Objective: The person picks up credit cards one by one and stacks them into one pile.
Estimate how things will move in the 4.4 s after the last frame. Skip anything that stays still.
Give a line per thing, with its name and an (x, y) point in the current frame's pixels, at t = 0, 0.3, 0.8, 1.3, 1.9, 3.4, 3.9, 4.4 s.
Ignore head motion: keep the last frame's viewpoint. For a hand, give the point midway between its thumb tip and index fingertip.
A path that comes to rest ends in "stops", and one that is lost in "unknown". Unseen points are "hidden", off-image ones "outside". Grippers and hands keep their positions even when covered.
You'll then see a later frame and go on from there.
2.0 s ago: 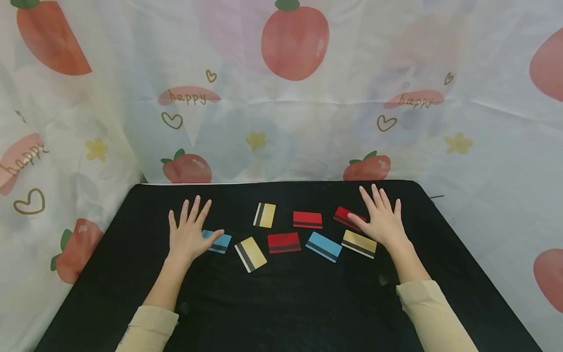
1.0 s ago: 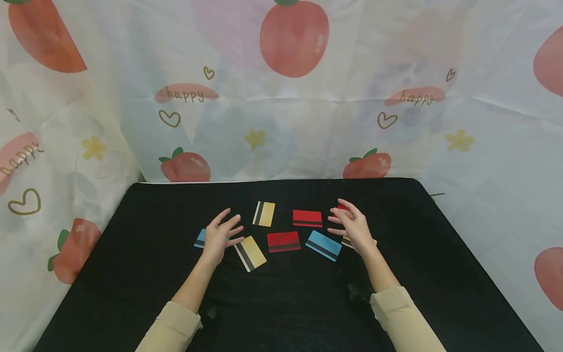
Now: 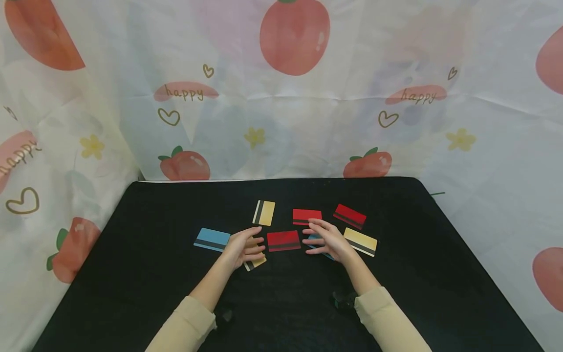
red credit card: (283, 241) (283, 241) (283, 241) (283, 241) (283, 242) (288, 247) (291, 257) (293, 262)
left hand: (270, 227) (270, 228) (271, 230) (276, 236) (279, 236) (284, 242) (287, 252) (289, 256)
right hand: (319, 221) (315, 224) (315, 227) (316, 226) (315, 227) (313, 243) (317, 252) (318, 258)

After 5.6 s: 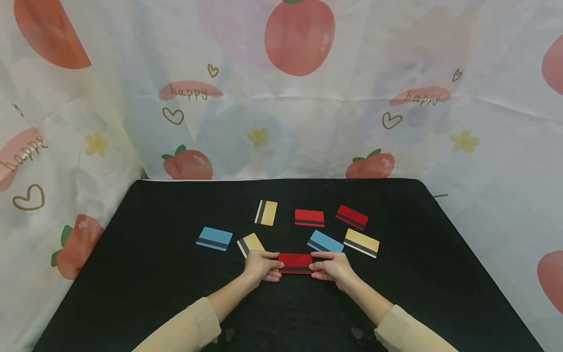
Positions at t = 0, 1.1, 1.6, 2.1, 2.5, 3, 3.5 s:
left hand: (292, 258) (294, 259) (293, 258) (291, 253) (296, 240) (305, 230) (313, 226)
right hand: (320, 259) (319, 260) (318, 260) (326, 251) (343, 240) (363, 238) (367, 243)

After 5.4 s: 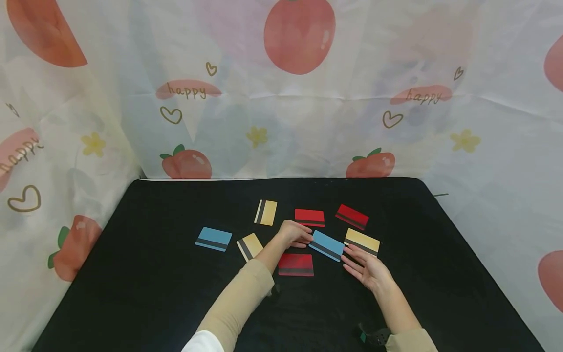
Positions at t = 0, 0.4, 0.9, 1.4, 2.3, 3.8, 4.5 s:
blue credit card: (326, 245) (327, 246) (326, 244) (324, 241) (319, 238) (299, 250) (296, 258)
left hand: (323, 233) (324, 233) (323, 232) (322, 231) (315, 230) (293, 244) (290, 253)
right hand: (359, 244) (358, 244) (356, 242) (351, 242) (345, 239) (324, 248) (322, 255)

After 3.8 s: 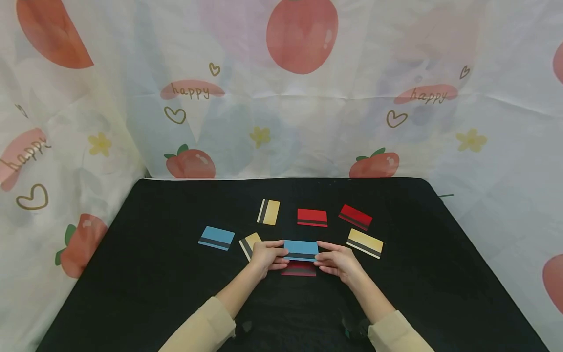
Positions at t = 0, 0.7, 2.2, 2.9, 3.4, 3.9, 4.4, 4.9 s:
blue credit card: (301, 250) (298, 258) (297, 263) stops
left hand: (295, 244) (293, 253) (295, 256) (294, 256) (295, 257) (294, 257) (293, 255) (291, 239)
right hand: (326, 248) (324, 256) (322, 260) (321, 260) (321, 261) (321, 260) (323, 255) (334, 240)

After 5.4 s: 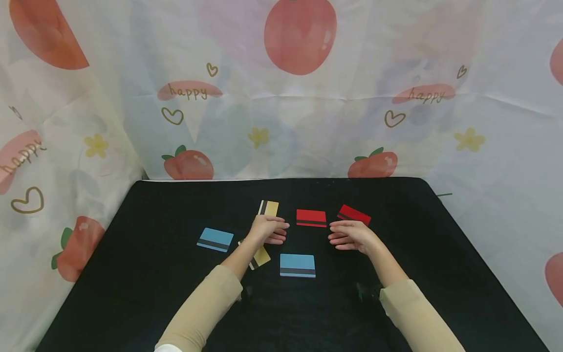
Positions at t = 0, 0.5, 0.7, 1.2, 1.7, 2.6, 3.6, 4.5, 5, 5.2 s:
red credit card: (311, 218) (311, 218) (311, 218) (311, 218) (311, 218) (312, 218) (312, 219) (305, 227) (303, 232) (302, 233)
left hand: (296, 223) (299, 212) (299, 209) (304, 207) (306, 210) (309, 214) (309, 214) (301, 222) (299, 226) (298, 228)
right hand: (341, 226) (347, 216) (347, 214) (344, 209) (342, 208) (341, 211) (338, 217) (332, 223) (329, 228) (328, 230)

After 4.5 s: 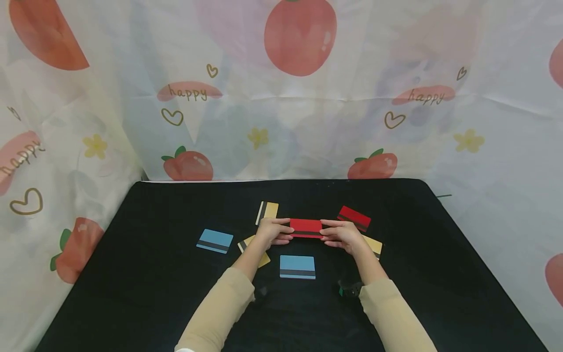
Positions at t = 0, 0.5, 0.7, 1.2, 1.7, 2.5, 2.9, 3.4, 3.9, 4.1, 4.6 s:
red credit card: (305, 228) (303, 233) (302, 234) (299, 240) (299, 248) (298, 260) (298, 264) stops
left hand: (301, 223) (299, 227) (298, 229) (294, 235) (293, 242) (293, 253) (293, 255) stops
right hand: (331, 224) (329, 229) (328, 231) (326, 237) (325, 244) (324, 255) (323, 259) stops

